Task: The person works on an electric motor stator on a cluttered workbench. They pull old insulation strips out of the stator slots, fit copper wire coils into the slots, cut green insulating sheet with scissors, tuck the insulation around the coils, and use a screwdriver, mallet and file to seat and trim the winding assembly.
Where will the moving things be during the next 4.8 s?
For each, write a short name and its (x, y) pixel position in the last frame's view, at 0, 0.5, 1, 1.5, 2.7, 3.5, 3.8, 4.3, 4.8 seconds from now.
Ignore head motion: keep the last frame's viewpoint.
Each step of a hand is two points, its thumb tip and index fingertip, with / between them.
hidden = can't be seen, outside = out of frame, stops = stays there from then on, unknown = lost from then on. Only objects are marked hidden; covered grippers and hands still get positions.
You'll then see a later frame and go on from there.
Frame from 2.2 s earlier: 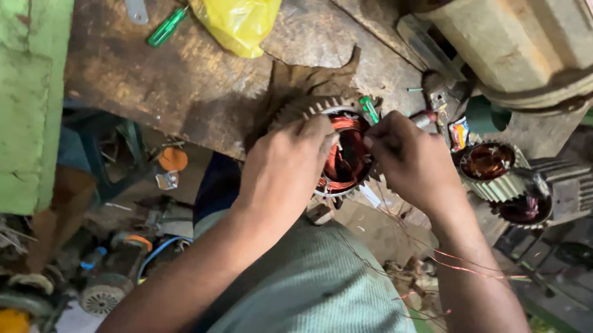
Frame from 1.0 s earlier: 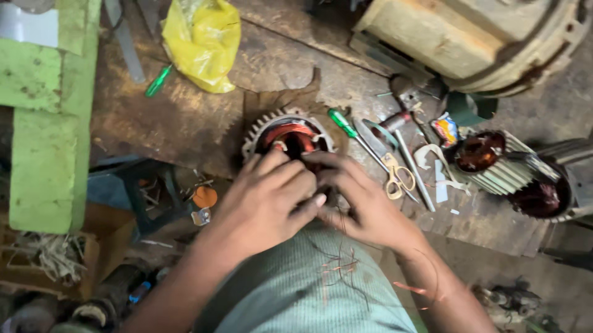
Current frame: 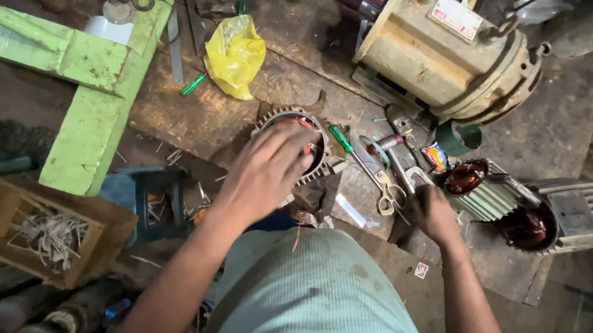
finned motor stator with copper coils: (298, 146) (294, 147) (298, 148) (300, 150) (301, 156) stops
red-tipped mallet with metal handle: (397, 165) (479, 152) (309, 203) (323, 172) (348, 138) (335, 165) (330, 165) (332, 138) (340, 159)
left hand: (307, 155)/(307, 128) (274, 149)/(271, 116) (269, 141)/(273, 113) (266, 140)/(273, 115) (268, 140)/(274, 115) (273, 145)/(275, 118) stops
right hand: (407, 191)/(414, 181) (476, 227)/(486, 206) (347, 205)/(321, 194) (377, 203)/(344, 180) (383, 180)/(372, 155) (396, 201)/(381, 175) (413, 195)/(368, 164) (412, 187)/(368, 151) (411, 201)/(378, 170)

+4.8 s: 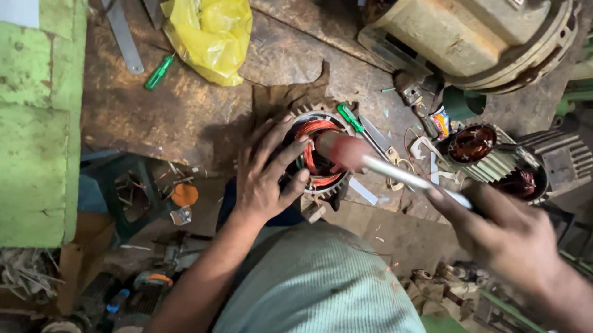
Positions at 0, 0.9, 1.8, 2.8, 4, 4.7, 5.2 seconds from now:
red-tipped mallet with metal handle: (372, 163) (465, 171) (469, 160) (421, 160) (421, 160) (429, 159) (470, 166)
left hand: (307, 169)/(305, 137) (339, 171)/(332, 107) (432, 148)/(436, 92) (302, 198)/(317, 174) (317, 188)/(324, 167) (327, 198)/(328, 183) (325, 191)/(323, 173)
right hand: (466, 217)/(434, 190) (468, 238)/(477, 219) (470, 228)/(478, 211) (347, 196)/(346, 179) (383, 205)/(390, 205) (413, 202)/(422, 184) (465, 223)/(471, 204)

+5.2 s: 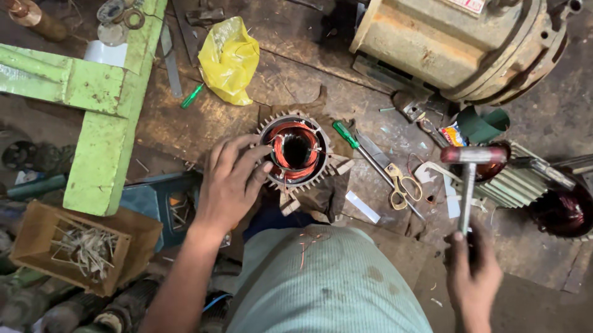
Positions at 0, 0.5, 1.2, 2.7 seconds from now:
red-tipped mallet with metal handle: (469, 178) (443, 150) (418, 155) (418, 155)
brass-handled scissors: (392, 172) (392, 172) (402, 201) (352, 188)
left hand: (268, 165)/(266, 148) (269, 174)/(272, 159) (259, 202)/(283, 193) (291, 165)/(289, 130)
right hand: (458, 236)/(468, 217) (446, 192)/(458, 169) (398, 224)/(390, 227) (386, 235)/(385, 227)

